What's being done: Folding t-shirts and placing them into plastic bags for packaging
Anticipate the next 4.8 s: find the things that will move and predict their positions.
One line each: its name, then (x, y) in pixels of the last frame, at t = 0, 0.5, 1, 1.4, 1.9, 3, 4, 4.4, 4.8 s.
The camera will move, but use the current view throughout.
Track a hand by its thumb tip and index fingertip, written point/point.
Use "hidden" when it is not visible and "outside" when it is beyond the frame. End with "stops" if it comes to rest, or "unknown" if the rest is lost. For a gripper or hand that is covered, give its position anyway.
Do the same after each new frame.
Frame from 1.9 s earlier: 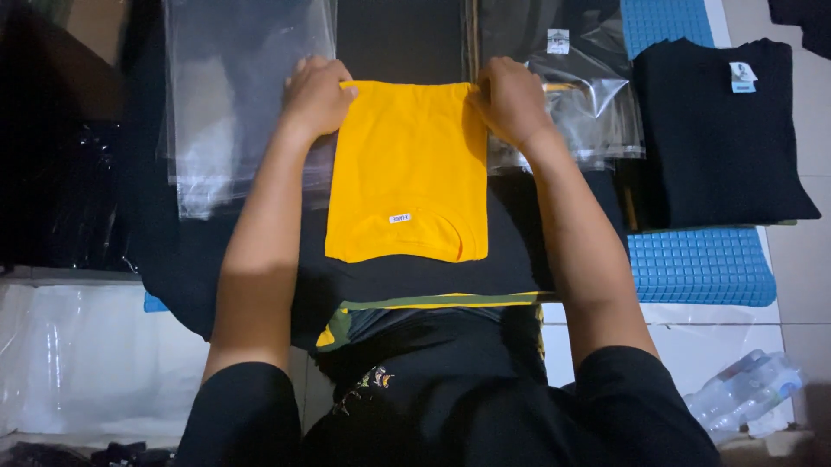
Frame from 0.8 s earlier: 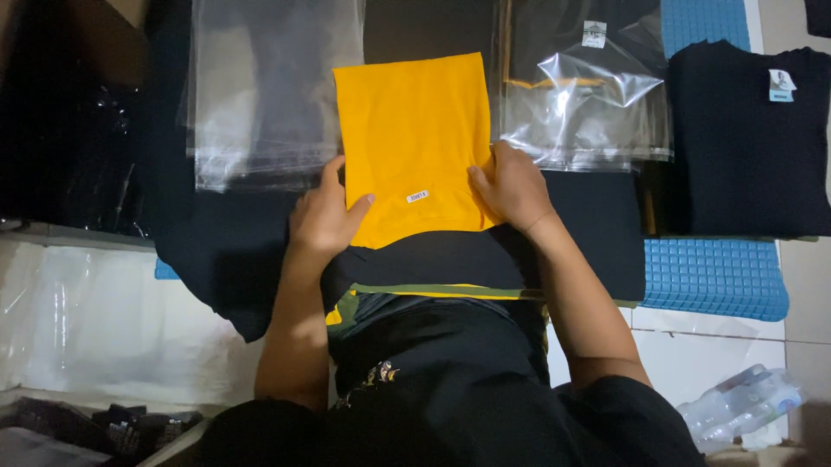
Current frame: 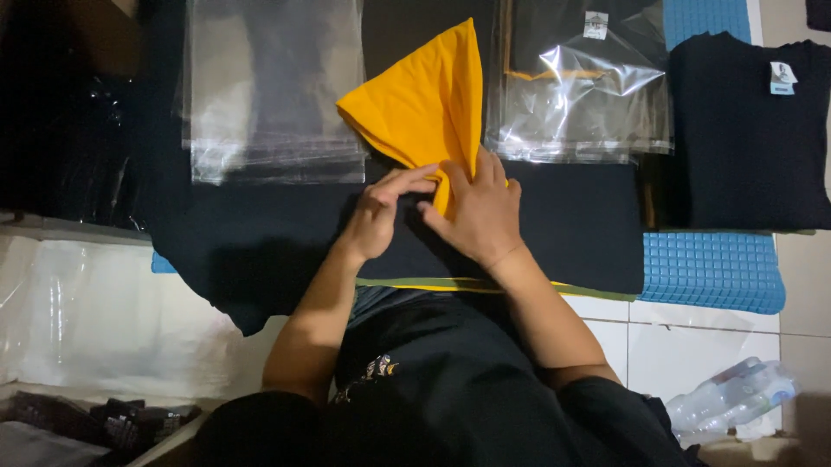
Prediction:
yellow t-shirt: (426, 110) (423, 102) (442, 81) (465, 46) (541, 41) (542, 64) (444, 77) (421, 55) (438, 41)
clear plastic bag: (275, 75) (275, 75) (275, 75) (261, 62) (308, 34) (393, 57) (414, 30) (385, 22) (390, 13)
left hand: (372, 198)/(437, 166) (407, 174)/(428, 169) (265, 150)/(265, 127) (252, 118)/(251, 118) (308, 55)/(306, 36) (356, 94)/(359, 63) (386, 88)/(385, 59) (445, 103)/(453, 68) (452, 103)/(463, 61)
right hand: (423, 208)/(448, 165) (439, 177)/(455, 155) (483, 161)/(489, 136) (502, 104)/(509, 104) (559, 92)/(568, 96) (587, 126)/(592, 107) (502, 149)/(494, 120) (470, 153)/(466, 127) (488, 142)/(484, 128)

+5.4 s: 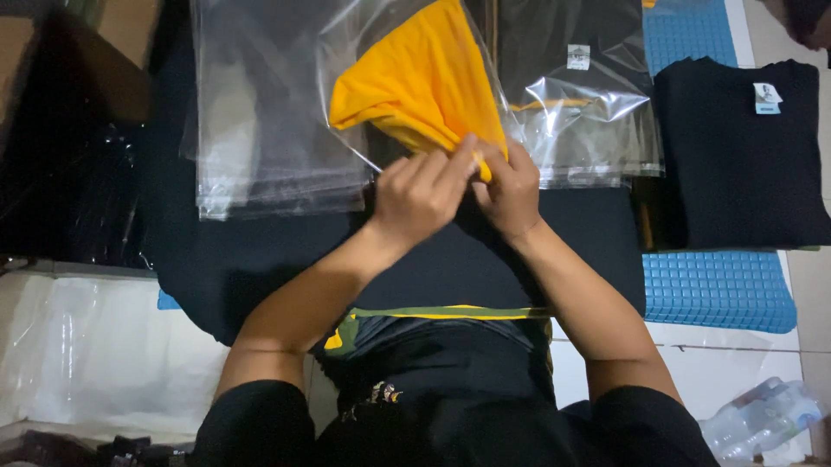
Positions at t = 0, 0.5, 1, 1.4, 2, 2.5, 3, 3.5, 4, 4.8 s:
yellow t-shirt: (422, 84) (448, 75) (421, 89) (422, 78) (429, 81) (414, 130) (444, 141) (442, 141) (437, 135) (433, 143)
clear plastic bag: (396, 71) (415, 77) (398, 82) (405, 86) (422, 104) (418, 136) (442, 128) (439, 133) (426, 121) (429, 129)
left hand: (470, 162)/(475, 131) (315, 110)/(346, 86) (364, 126)/(396, 101) (358, 122)/(395, 98) (333, 111)/(384, 83) (312, 96)/(307, 78) (335, 122)/(332, 109) (325, 112)/(332, 110) (319, 119)/(329, 112) (314, 113)/(326, 99)
right hand: (470, 158)/(468, 144) (484, 153)/(491, 151) (463, 157)/(467, 151) (470, 147)/(471, 138) (472, 160)/(469, 135) (463, 172)/(457, 154) (487, 230)/(460, 210) (430, 187)/(399, 162) (345, 133)/(345, 115) (344, 121)/(343, 101)

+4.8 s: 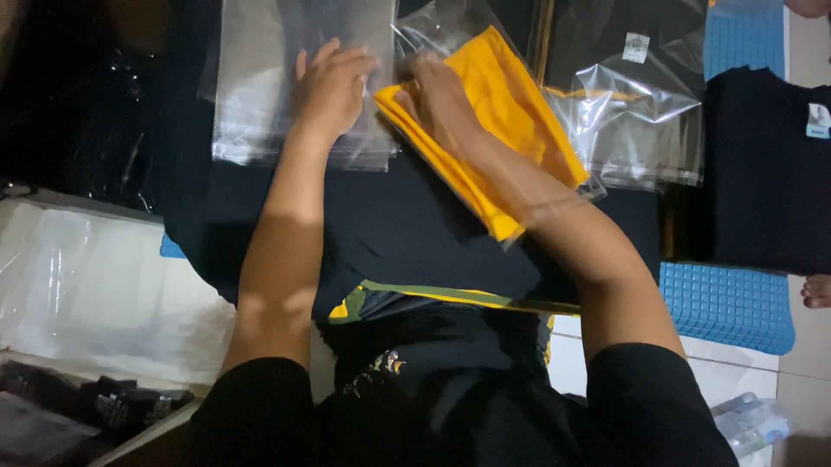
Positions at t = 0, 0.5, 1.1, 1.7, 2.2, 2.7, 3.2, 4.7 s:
yellow t-shirt: (483, 130) (479, 139) (474, 140) (472, 137) (474, 132) (465, 113) (466, 118) (443, 137)
clear plastic bag: (478, 114) (474, 126) (466, 127) (466, 126) (469, 122) (462, 103) (464, 112) (445, 132)
left hand: (361, 78)/(375, 65) (369, 76)/(376, 63) (381, 85)/(375, 63) (375, 74)/(383, 50) (386, 75)/(387, 46) (403, 103)/(379, 58) (439, 151)/(427, 104) (379, 230)/(396, 202)
right hand: (396, 92)/(398, 70) (400, 161)/(390, 105) (412, 136)/(422, 70) (406, 144)/(398, 97) (423, 131)/(442, 65) (430, 104)/(452, 58) (490, 203)/(489, 186) (451, 317)/(449, 310)

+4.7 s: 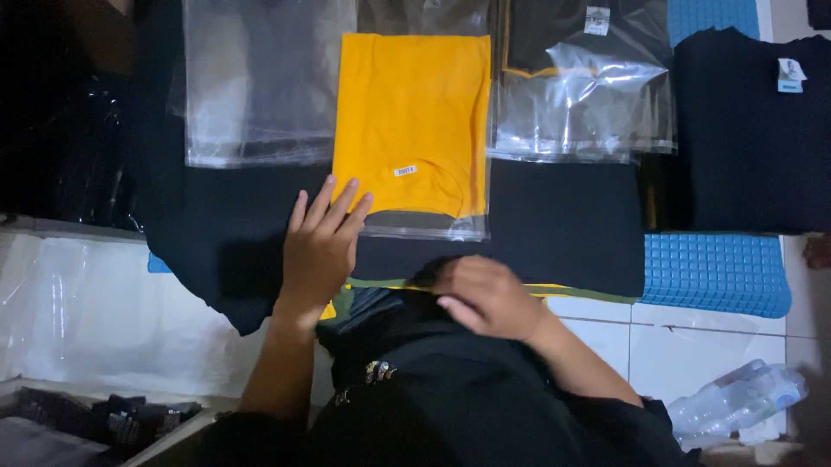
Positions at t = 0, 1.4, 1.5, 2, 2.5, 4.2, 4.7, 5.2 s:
yellow t-shirt: (412, 125) (397, 100) (397, 94) (387, 86) (384, 84) (586, 10) (580, 10) (570, 19)
clear plastic bag: (413, 119) (404, 117) (403, 114) (397, 115) (396, 116) (578, 56) (565, 55) (556, 60)
left hand: (359, 224)/(372, 195) (377, 233)/(385, 202) (379, 232)/(387, 203) (377, 233)/(384, 205) (388, 242)/(384, 208) outside outside outside
right hand: (437, 302)/(434, 295) (389, 200)/(395, 151) (386, 197)/(394, 144) (387, 190)/(390, 143) (405, 230)/(403, 177) unknown

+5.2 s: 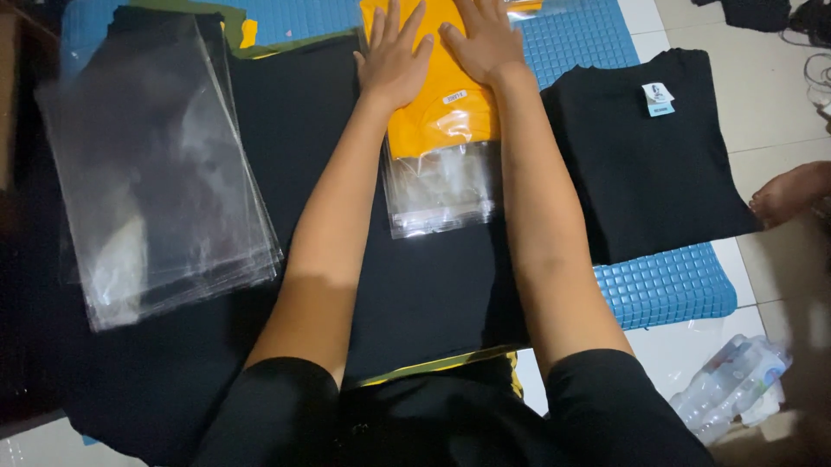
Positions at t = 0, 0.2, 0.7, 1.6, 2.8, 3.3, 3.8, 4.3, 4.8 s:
clear plastic bag: (438, 110) (438, 110) (448, 104) (450, 122) stops
black t-shirt with tag: (649, 153) (649, 153) (649, 153) (649, 153) (649, 153) (657, 225) (629, 222) (339, 281) (329, 259)
left hand: (428, 38)/(422, 5) (429, 42)/(419, 8) (395, 61)/(365, 35) (436, 160)/(437, 123) (556, 189)/(556, 175) (614, 141)/(600, 120) (554, 167)/(562, 130) (298, 339)/(248, 273) (378, 439)/(401, 386)
right hand: (447, 25)/outside (445, 28)/outside (482, 58)/(495, 26) (576, 135)/(611, 107) (689, 284)/(703, 257) (718, 272)/(759, 255) (707, 266)/(706, 231) (390, 196)/(362, 144) (325, 188)/(299, 149)

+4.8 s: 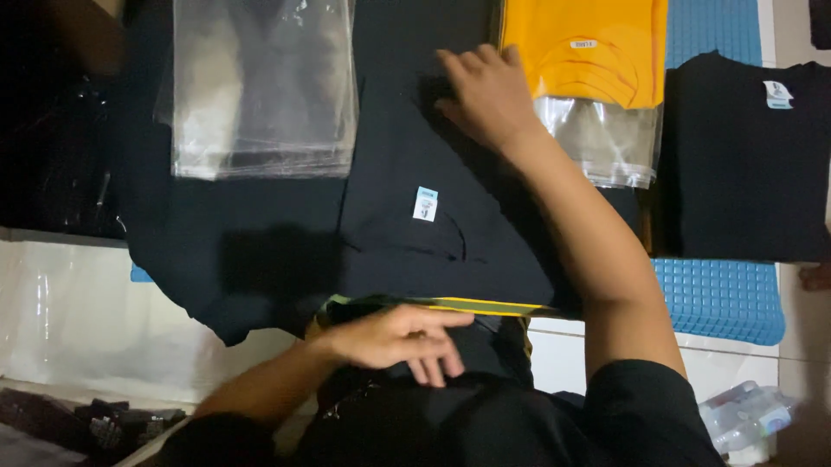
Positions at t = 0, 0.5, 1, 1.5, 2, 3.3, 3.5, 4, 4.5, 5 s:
black t-shirt with tag: (422, 169) (427, 157) (424, 142) (412, 144) (423, 153) (427, 135) (429, 134) (458, 121) (462, 97) (426, 124)
clear plastic bag: (264, 71) (264, 71) (264, 71) (264, 71) (264, 71) (264, 71) (266, 62) (289, 38) (306, 31) (342, 31)
left hand: (439, 336)/(466, 302) (388, 83)/(383, 55) (350, 65)/(336, 42) (363, 156)/(338, 153) (389, 162)/(370, 142) (284, 145)/(278, 133) (265, 97)/(256, 108) (321, 81)/(321, 87) (332, 107)/(330, 79) (350, 94)/(354, 69)
right hand: (447, 96)/(444, 44) (483, 95)/(490, 81) (476, 52)/(474, 18) (466, 150)/(498, 142) (477, 142)/(495, 118) (439, 197)/(451, 170) (444, 194)/(455, 168) (512, 176)/(520, 154) (536, 149)/(535, 133) (494, 168)/(491, 159)

